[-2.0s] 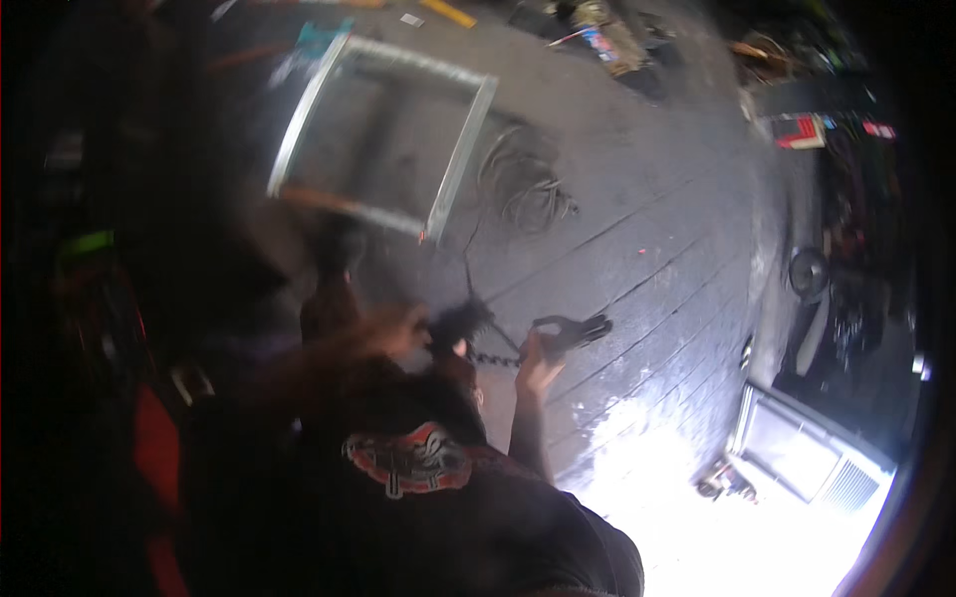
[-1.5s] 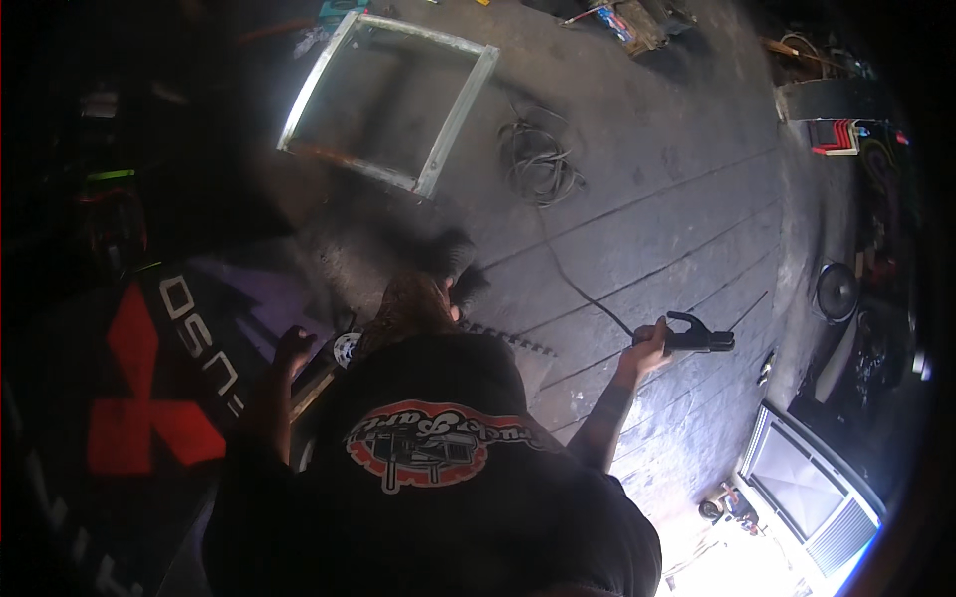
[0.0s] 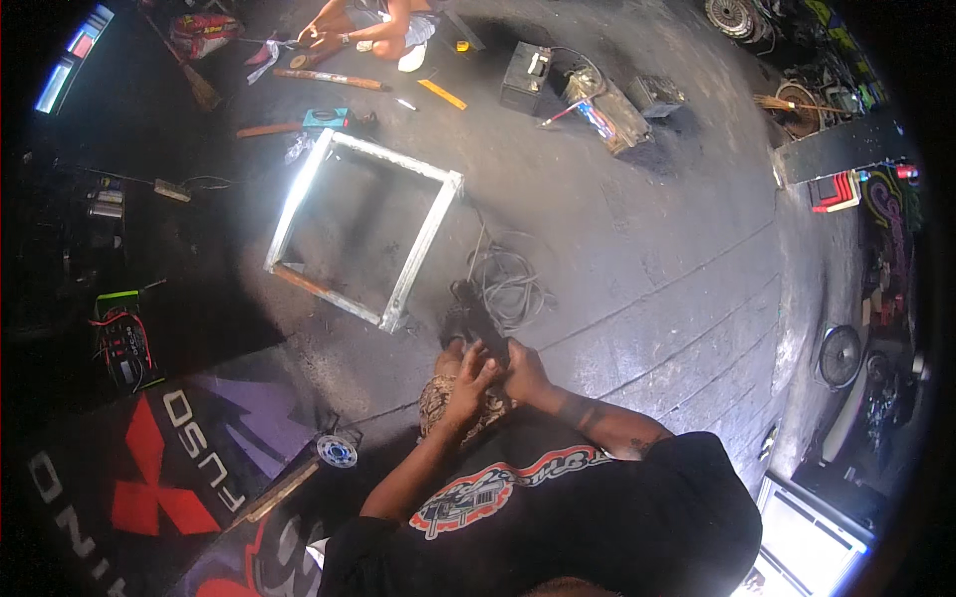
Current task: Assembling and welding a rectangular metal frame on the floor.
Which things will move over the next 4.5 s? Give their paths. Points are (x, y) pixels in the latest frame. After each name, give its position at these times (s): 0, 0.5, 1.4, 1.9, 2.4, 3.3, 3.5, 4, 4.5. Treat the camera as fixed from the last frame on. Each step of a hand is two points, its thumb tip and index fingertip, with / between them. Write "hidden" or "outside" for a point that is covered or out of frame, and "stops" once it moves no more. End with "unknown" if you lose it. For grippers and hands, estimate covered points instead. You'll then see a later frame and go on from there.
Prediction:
black welding electrode holder with rod: (478, 319) (435, 292) (500, 364) (531, 328) (529, 298) (490, 307) (502, 308) (454, 336) (442, 345)
left hand: (493, 362)/(491, 350) (447, 316)/(456, 309) (535, 361)/(530, 362) (561, 340)/(538, 338) (534, 319)/(519, 311) (497, 325)/(486, 319) (505, 327)/(499, 324) (463, 337)/(455, 345) (455, 346)/(449, 355)
right hand: (489, 365)/(497, 351) (463, 350)/(470, 314) (643, 276)/(641, 267) (612, 337)/(610, 328) (588, 379)/(592, 372) (583, 368)/(590, 357) stops

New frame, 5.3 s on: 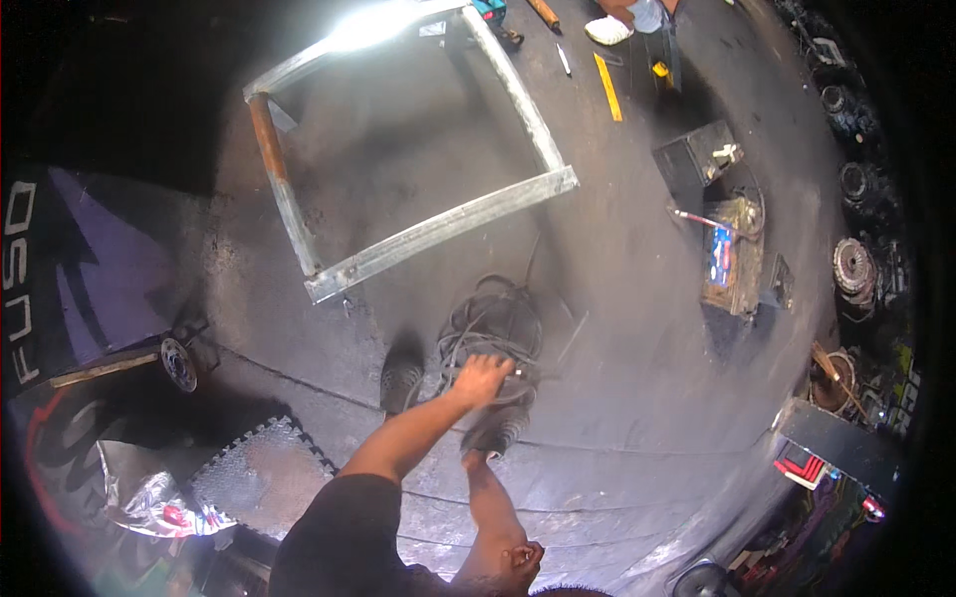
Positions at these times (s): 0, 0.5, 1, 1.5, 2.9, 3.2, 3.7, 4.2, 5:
black welding electrode holder with rod: (515, 372) (502, 402) (536, 414) (530, 393) (540, 428) (598, 484) (655, 496) (699, 471) (675, 490)
left hand: (500, 387)/(512, 365) (491, 417)/(499, 393) (516, 426)/(526, 403) (512, 422)/(518, 394) (528, 449)/(529, 423) (583, 507)/(587, 474) (610, 534)/(618, 508) (386, 343)/(381, 336) (439, 262)/(433, 236)
right hand: (497, 552)/(524, 542) (472, 540)/(501, 534) (491, 549)/(509, 541) (497, 557)/(512, 549) (498, 520)/(505, 510) (545, 517)/(550, 505) (618, 500)/(617, 494) (661, 479)/(665, 477) (628, 501)/(634, 498)

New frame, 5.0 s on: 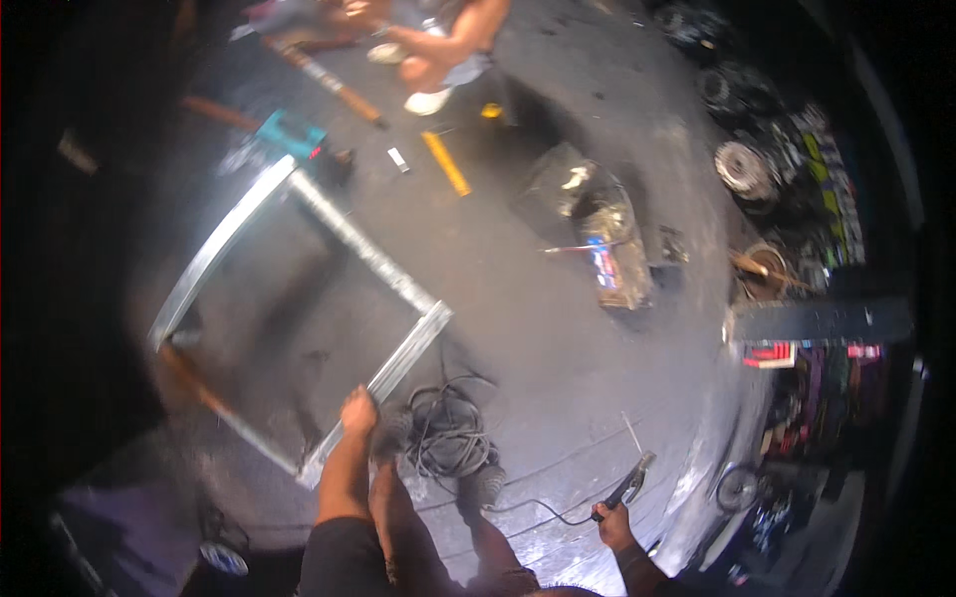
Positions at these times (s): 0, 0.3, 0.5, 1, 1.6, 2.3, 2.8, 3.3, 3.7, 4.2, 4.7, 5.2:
black welding electrode holder with rod: (627, 485) (648, 491) (653, 493) (661, 494) (646, 479) (640, 478) (630, 494) (622, 528) (597, 529) (555, 510) (581, 525) (602, 554)
rectangular metal frame with short legs: (299, 316) (289, 326) (276, 353) (271, 336) (234, 346) (216, 350) (209, 352) stops
left hand: (375, 409)/(359, 390) (346, 427)/(329, 407) (233, 431)/(236, 407) (192, 365)/(211, 330) (145, 407)/(128, 347) (138, 365)/(134, 335) (170, 403)/(135, 359) (278, 571)/(256, 546) (336, 569)/(318, 544) (342, 596)/(331, 563) outside/(349, 564) outside/(357, 571)
right hand: (595, 507)/(599, 504) (613, 509)/(623, 505) (623, 508)/(630, 506) (629, 513)/(637, 512) (617, 496)/(622, 490) (608, 499)/(615, 491) (599, 511)/(606, 508) (590, 540)/(599, 540) (565, 541)/(574, 541) (522, 533)/(530, 526) (558, 521)/(553, 531) (577, 553)/(575, 557)

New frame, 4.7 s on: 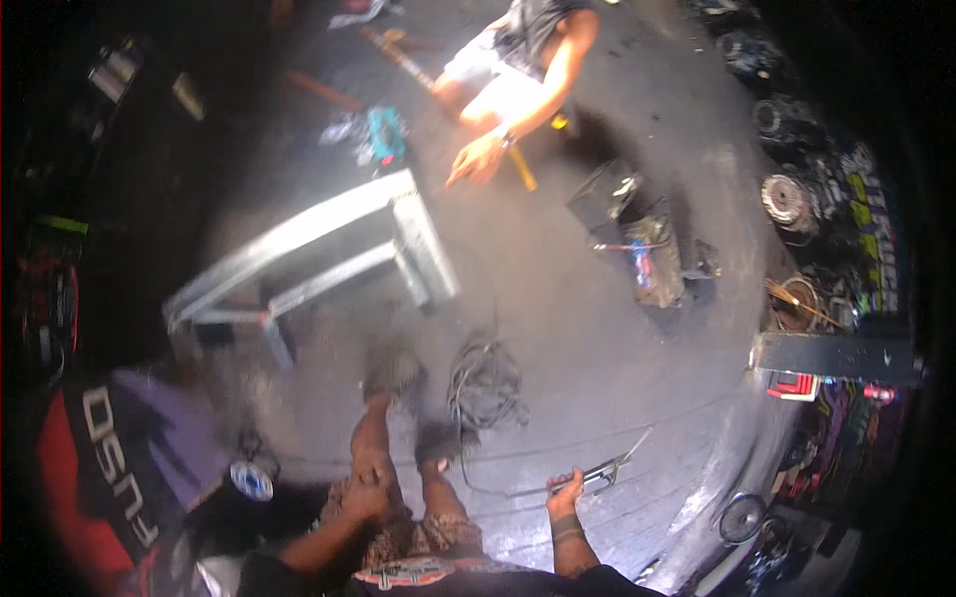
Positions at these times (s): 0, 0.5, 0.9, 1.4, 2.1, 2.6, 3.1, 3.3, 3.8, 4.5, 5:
black welding electrode holder with rod: (595, 476) (608, 515) (598, 512) (574, 458) (541, 438) (530, 448) (548, 467) (547, 477) (551, 492) (541, 483) (546, 436)
left hand: (398, 513)/(386, 480) (405, 521)/(391, 489) (402, 512)/(390, 480) (396, 503)/(389, 475) (397, 503)/(391, 482) (391, 502)/(385, 484) (392, 514)/(386, 488) (394, 516)/(387, 489) (400, 519)/(393, 494) (392, 510)/(385, 484) (377, 466)/(374, 434)
right hand: (576, 469)/(570, 478) (586, 510)/(583, 515) (573, 508)/(571, 512) (549, 464)/(550, 471) (521, 453)/(523, 458) (511, 464)/(512, 467) (527, 477)/(529, 484) (525, 487)/(527, 494) (526, 501)/(526, 506) (514, 491)/(515, 499) (516, 441)/(515, 449)

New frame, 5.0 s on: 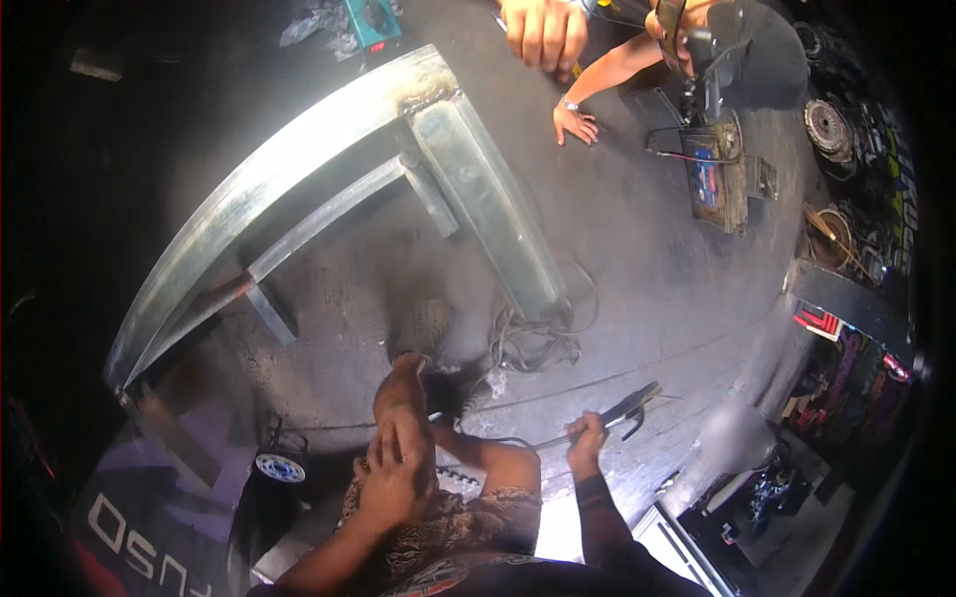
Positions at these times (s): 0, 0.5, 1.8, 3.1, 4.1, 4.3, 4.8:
black welding electrode holder with rod: (623, 409) (650, 334) (637, 375) (633, 411) (632, 384) (632, 381) (638, 357)
left hand: (431, 491)/(420, 448) (508, 410)/(517, 387) (540, 469)/(549, 460) (552, 460)/(559, 450) (552, 447)/(555, 435) (553, 445)/(560, 433) (567, 442)/(571, 430)
right hand: (587, 414)/(586, 425) (625, 320)/(618, 329) (628, 359)/(622, 366) (626, 394)/(619, 399) (616, 368)/(610, 375) (618, 364)/(611, 369) (614, 343)/(609, 348)

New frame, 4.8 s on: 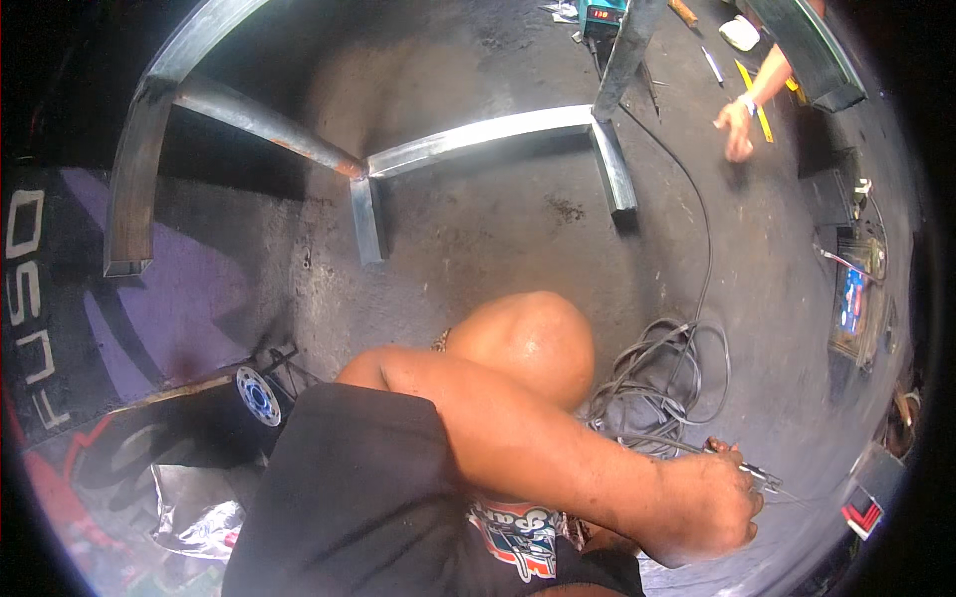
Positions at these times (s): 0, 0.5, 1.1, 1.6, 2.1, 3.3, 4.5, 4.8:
black welding electrode holder with rod: (751, 473) (738, 468) (746, 458) (774, 439) (694, 302) (683, 405) (651, 473) (661, 473)
metal grounding rod with copper wire: (650, 87) (650, 87) (650, 87) (650, 87) (650, 87) (650, 87) (647, 121) (641, 160)
left hand: (700, 543)/(715, 523) (702, 535)/(715, 518) (708, 501)/(738, 482) (491, 175)/(487, 152) (614, 314)/(629, 294) (656, 116)/(653, 125) (638, 126)/(630, 120) (622, 163)/(614, 164)
right hand: (732, 449)/(724, 453) (724, 445)/(716, 447) (730, 433)/(721, 438) (747, 420)/(738, 430) (639, 308)/(672, 319) (657, 382)/(658, 414) (625, 451)/(627, 465) (632, 447)/(630, 458)

